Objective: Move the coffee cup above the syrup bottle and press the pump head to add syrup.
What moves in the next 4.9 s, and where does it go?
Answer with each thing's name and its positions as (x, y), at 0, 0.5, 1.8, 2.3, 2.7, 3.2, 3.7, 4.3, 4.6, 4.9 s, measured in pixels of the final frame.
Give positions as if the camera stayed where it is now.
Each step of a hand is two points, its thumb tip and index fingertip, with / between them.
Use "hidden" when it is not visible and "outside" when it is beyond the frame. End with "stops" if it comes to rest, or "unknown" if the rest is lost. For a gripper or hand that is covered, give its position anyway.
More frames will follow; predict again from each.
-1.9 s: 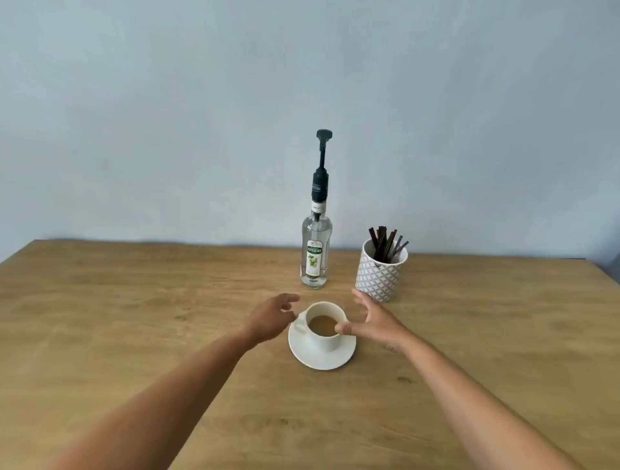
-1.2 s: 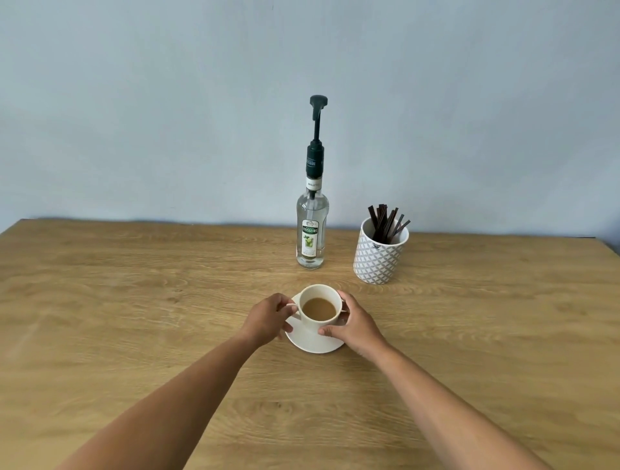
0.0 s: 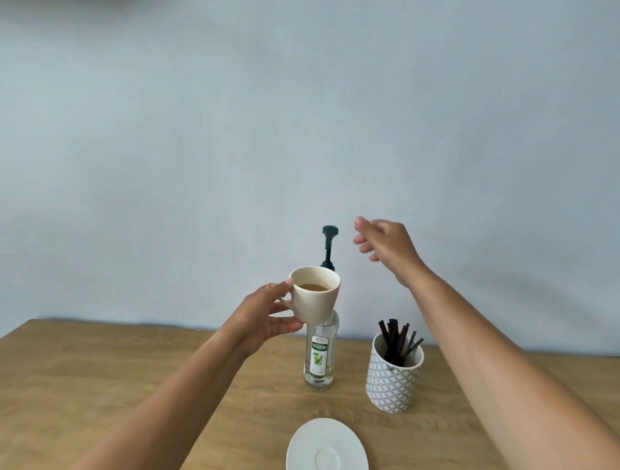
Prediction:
white coffee cup: (314, 294) (322, 278) (320, 272) (319, 272) (321, 271) (320, 273) (324, 275) (324, 273) (325, 271) (324, 277)
left hand: (293, 283)/(294, 295) (301, 264)/(303, 277) (301, 260)/(302, 273) (298, 259)/(299, 272) (298, 259)/(301, 270) (299, 260)/(302, 273) (303, 261)/(306, 273) (303, 260)/(305, 272) (302, 258)/(305, 270) (302, 264)/(304, 276)
right hand: (356, 220)/(356, 236) (297, 209)/(305, 232) (300, 220)/(305, 238) (297, 219)/(304, 239) (301, 221)/(305, 239) (298, 218)/(305, 237) (301, 222)/(307, 241) (300, 221)/(308, 240) (301, 223)/(308, 241) (314, 200)/(314, 224)

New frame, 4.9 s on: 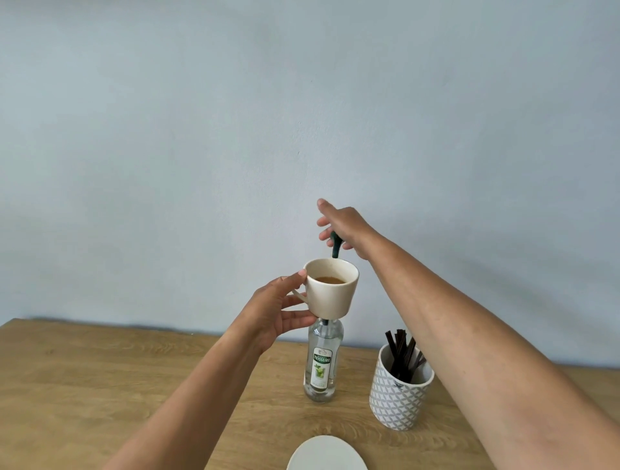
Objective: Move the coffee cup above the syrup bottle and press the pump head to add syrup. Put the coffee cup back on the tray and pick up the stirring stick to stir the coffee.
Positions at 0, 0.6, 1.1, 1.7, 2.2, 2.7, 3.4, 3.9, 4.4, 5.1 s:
white coffee cup: (330, 288) (331, 344) (331, 426) (330, 468) stops
dark brown stirring stick: hidden hidden hidden hidden hidden hidden (406, 342) (348, 431) (341, 467) (336, 467)
left hand: (307, 273)/(308, 285) (306, 334)/(307, 347) (308, 420)/(302, 431) (305, 462)/outside (304, 467)/outside outside/(297, 466) outside/(298, 466) outside/(299, 467) outside/(299, 469) outside
right hand: (321, 201)/(319, 227) (358, 317)/(341, 340) (357, 410)/(343, 422) (355, 451)/(343, 457) (362, 438)/(354, 439) (404, 344)/(408, 340) (414, 327)/(414, 331) (358, 396)/(360, 394) (336, 467)/(335, 465) (336, 461)/(328, 461)

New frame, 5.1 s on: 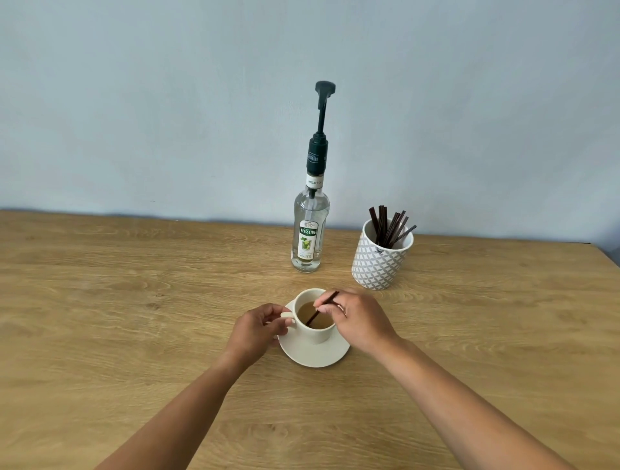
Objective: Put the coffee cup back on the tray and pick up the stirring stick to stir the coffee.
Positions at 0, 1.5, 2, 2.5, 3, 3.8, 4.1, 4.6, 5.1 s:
dark brown stirring stick: (322, 309) (333, 300) (320, 305) (328, 311) (336, 308) (326, 305) (328, 310) (327, 309) (322, 309)
right hand: (322, 305)/(314, 305) (332, 299)/(326, 299) (321, 303)/(312, 305) (327, 307)/(319, 308) (334, 306)/(327, 304) (327, 304)/(319, 301) (327, 307)/(319, 305) (326, 308)/(319, 305) (323, 309)/(314, 307)

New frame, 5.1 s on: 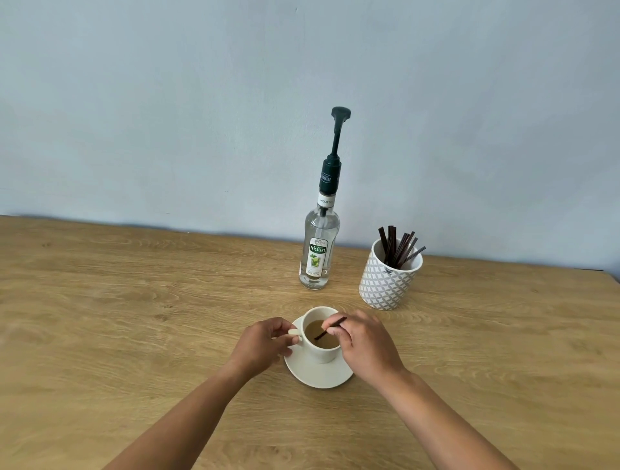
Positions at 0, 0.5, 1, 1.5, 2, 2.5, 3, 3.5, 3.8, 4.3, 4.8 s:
dark brown stirring stick: (330, 329) (332, 330) (341, 329) (340, 319) (326, 322) (331, 329) (335, 327) (336, 325) (334, 324) (335, 325) (328, 327)
right hand: (331, 328)/(322, 326) (332, 329)/(322, 327) (341, 325)/(334, 324) (341, 319)/(332, 317) (327, 321)/(317, 318) (330, 326)/(323, 324) (334, 324)/(326, 324) (335, 324)/(328, 321) (333, 325)/(325, 321) (334, 325)/(326, 322) (328, 327)/(318, 325)

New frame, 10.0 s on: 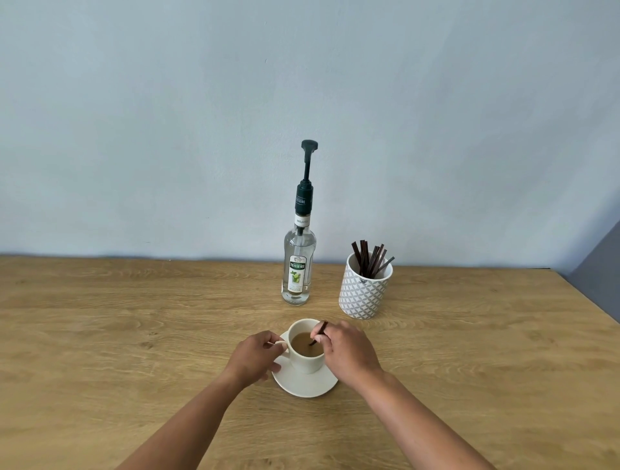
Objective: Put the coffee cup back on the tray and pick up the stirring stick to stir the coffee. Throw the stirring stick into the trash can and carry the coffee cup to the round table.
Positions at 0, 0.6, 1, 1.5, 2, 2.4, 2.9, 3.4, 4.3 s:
dark brown stirring stick: (319, 333) (323, 331) (313, 333) (312, 337) (321, 337) (327, 340) (340, 344) (343, 349) outside
left hand: (283, 345)/(283, 348) (283, 345)/(283, 348) (283, 345)/(283, 348) (283, 345)/(283, 347) (286, 347)/(283, 338) (252, 363)/(251, 348) (257, 374)/(255, 353) (258, 378)/(256, 357) outside/(371, 460)
right hand: (318, 333)/(311, 334) (323, 330)/(316, 331) (313, 330)/(307, 331) (311, 333)/(304, 334) (321, 333)/(314, 334) (328, 337)/(319, 335) (343, 345)/(334, 339) (346, 351)/(337, 344) outside/(528, 465)

